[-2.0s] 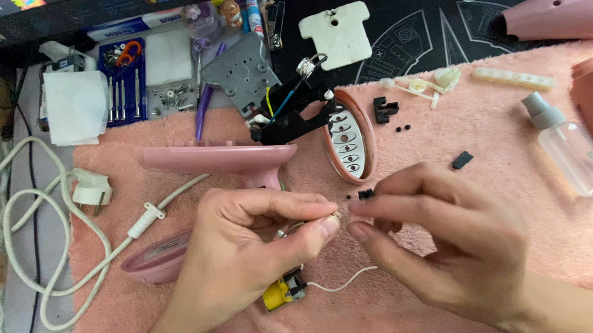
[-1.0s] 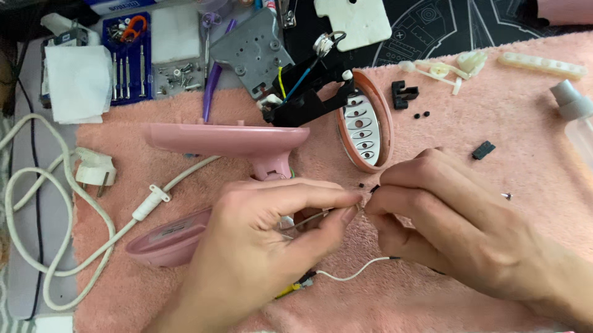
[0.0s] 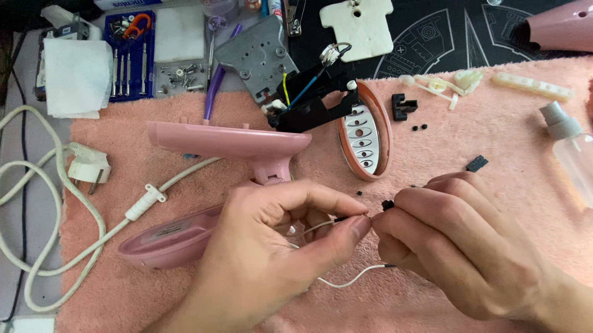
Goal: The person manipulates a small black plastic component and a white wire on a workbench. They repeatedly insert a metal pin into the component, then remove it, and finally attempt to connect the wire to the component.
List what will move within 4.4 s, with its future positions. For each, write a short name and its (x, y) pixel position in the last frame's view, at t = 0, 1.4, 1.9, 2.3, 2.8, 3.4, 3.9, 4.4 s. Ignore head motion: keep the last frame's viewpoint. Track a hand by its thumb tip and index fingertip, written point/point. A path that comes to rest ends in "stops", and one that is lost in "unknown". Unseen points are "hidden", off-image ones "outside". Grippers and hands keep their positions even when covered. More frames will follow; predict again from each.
small black plastic switch housing: (387, 204) (387, 191) (381, 192) (387, 191) (389, 212) (388, 221) stops
left hand: (368, 222)/(369, 216) (344, 221)/(373, 181) (349, 211)/(360, 180) (357, 216)/(371, 178) (343, 205)/(347, 210) (344, 227)/(335, 235) (343, 227)/(325, 246) (348, 221)/(333, 241)
right hand: (384, 232)/(388, 210) (387, 203)/(387, 198) (383, 203)/(382, 203) (388, 204)/(388, 204) (375, 218)/(376, 229) (373, 230)/(374, 240) (376, 236)/(372, 240) (379, 230)/(376, 233)

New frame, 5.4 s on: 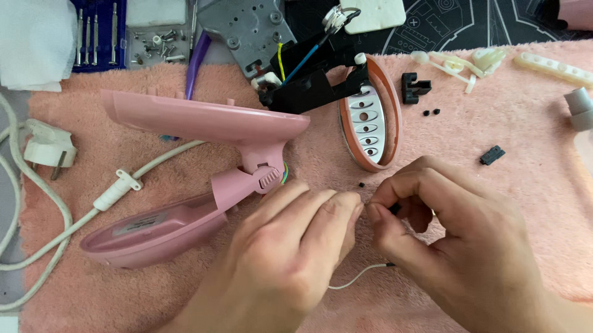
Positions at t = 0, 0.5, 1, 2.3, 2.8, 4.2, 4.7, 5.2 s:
small black plastic switch housing: (394, 209) (396, 201) (391, 169) (375, 186) (375, 190) stops
left hand: (351, 212)/(351, 194) (349, 204)/(357, 185) (354, 186)/(362, 172) (362, 198)/(369, 168) (366, 201)/(364, 183) (365, 205)/(369, 189) (360, 197)/(367, 191) (366, 212)/(372, 191)
right hand: (380, 211)/(384, 217) (380, 196)/(381, 204) (400, 200)/(398, 144) (377, 221)/(382, 172) (380, 222)/(375, 180) (398, 207)/(372, 181) (389, 214)/(371, 179) (392, 209)/(374, 179)

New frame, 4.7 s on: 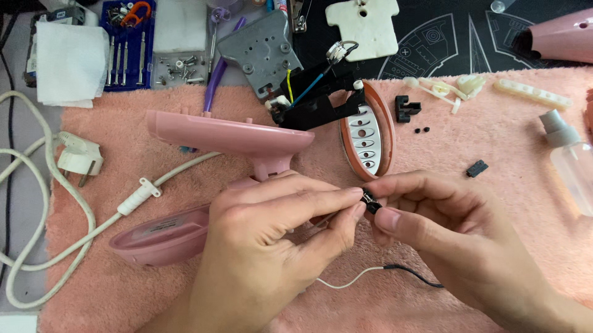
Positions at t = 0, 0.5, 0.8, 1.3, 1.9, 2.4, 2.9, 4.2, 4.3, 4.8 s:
small black plastic switch housing: (371, 201) (372, 202) (373, 204) (370, 208) (367, 210) stops
left hand: (359, 202)/(364, 196) (363, 215)/(368, 197) (365, 213)/(367, 198) (362, 216)/(363, 205) (360, 216)/(361, 210) (360, 216)/(362, 205) (362, 216)/(367, 207) (358, 214)/(355, 213) (358, 214)/(353, 213) (360, 220)/(356, 213)
right hand: (385, 221)/(369, 189) (387, 217)/(371, 190) (387, 219)/(370, 192) (385, 225)/(368, 198) (382, 228)/(365, 202) (383, 227)/(367, 202) (397, 217)/(369, 198) (397, 225)/(364, 200) (388, 229)/(363, 201) (381, 231)/(363, 201)

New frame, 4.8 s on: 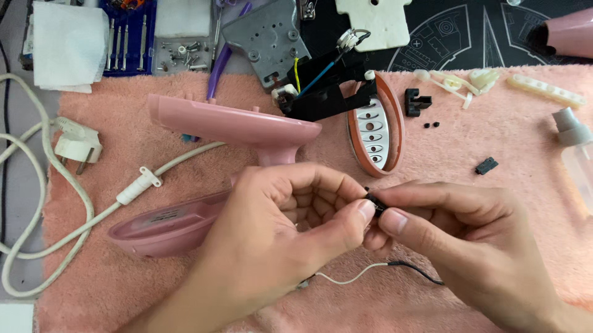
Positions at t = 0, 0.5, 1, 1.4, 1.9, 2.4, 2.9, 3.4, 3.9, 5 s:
left hand: (371, 214)/(366, 207) (368, 213)/(373, 202) (366, 213)/(376, 199) (363, 215)/(374, 201) (365, 211)/(369, 201) (369, 211)/(377, 214) (366, 222)/(376, 201) (376, 215)/(377, 219) (366, 202)/(366, 199) (368, 202)/(384, 187)
right hand: (391, 227)/(372, 195) (393, 226)/(379, 195) (393, 221)/(377, 193) (392, 221)/(375, 198) (390, 221)/(374, 199) (385, 221)/(376, 202) (385, 215)/(377, 198) (385, 223)/(382, 207) (388, 223)/(374, 186) (393, 213)/(376, 192)

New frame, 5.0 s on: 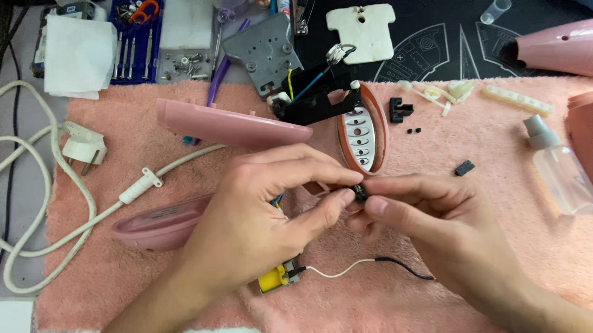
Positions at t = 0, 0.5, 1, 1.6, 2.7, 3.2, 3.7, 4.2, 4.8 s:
small black plastic switch housing: (359, 192) (360, 194) (359, 198) (358, 195) (359, 190) (358, 190) (356, 166) (359, 176) (355, 185)
thin white wire with metal contact: (324, 192) hidden hidden (317, 196) (316, 188) (318, 187) (319, 177) (317, 182) (313, 185)
left hand: (351, 195)/(364, 182) (350, 195)/(367, 186) (346, 196)/(365, 187) (362, 222)/(367, 181) (357, 206)/(367, 177) (355, 202)/(367, 176) (357, 183)/(358, 154) (359, 188)/(363, 160) (357, 202)/(364, 173)
right hand: (376, 208)/(361, 189) (374, 205)/(361, 188) (375, 211)/(361, 189) (375, 206)/(360, 166) (374, 207)/(359, 171) (429, 163)/(420, 142) (427, 200)/(428, 201) (366, 199)/(358, 182) (388, 190)/(378, 177)

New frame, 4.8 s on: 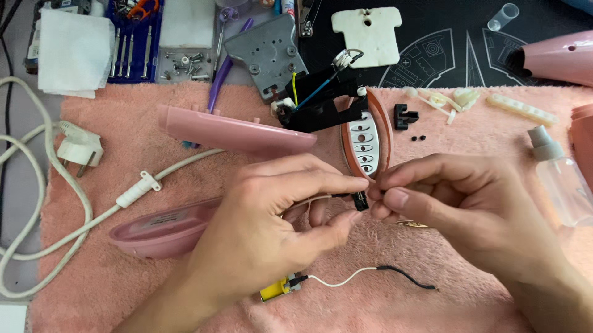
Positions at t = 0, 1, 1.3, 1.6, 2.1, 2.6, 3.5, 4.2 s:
small black plastic switch housing: (360, 200) (364, 213) (362, 213) (362, 213) (360, 212) (357, 214) (355, 217) (363, 223)
thin white wire with metal contact: (318, 198) (320, 208) (318, 207) (318, 210) hidden hidden hidden (320, 212)
tiny black switch button: hidden (377, 205) (377, 206) (371, 207) (368, 208) (365, 209) hidden hidden
left hand: (362, 217)/(371, 188) (362, 227)/(379, 195) (359, 229)/(377, 195) (357, 228)/(375, 198) (354, 226)/(375, 196) (351, 228)/(373, 201) (349, 230)/(373, 204) (356, 244)/(379, 213)
right hand: (392, 201)/(382, 188) (385, 207)/(376, 206) (386, 208)/(376, 205) (381, 210)/(374, 207) (380, 208)/(374, 209) (377, 209)/(375, 210) (371, 213)/(359, 211) (375, 215)/(368, 220)

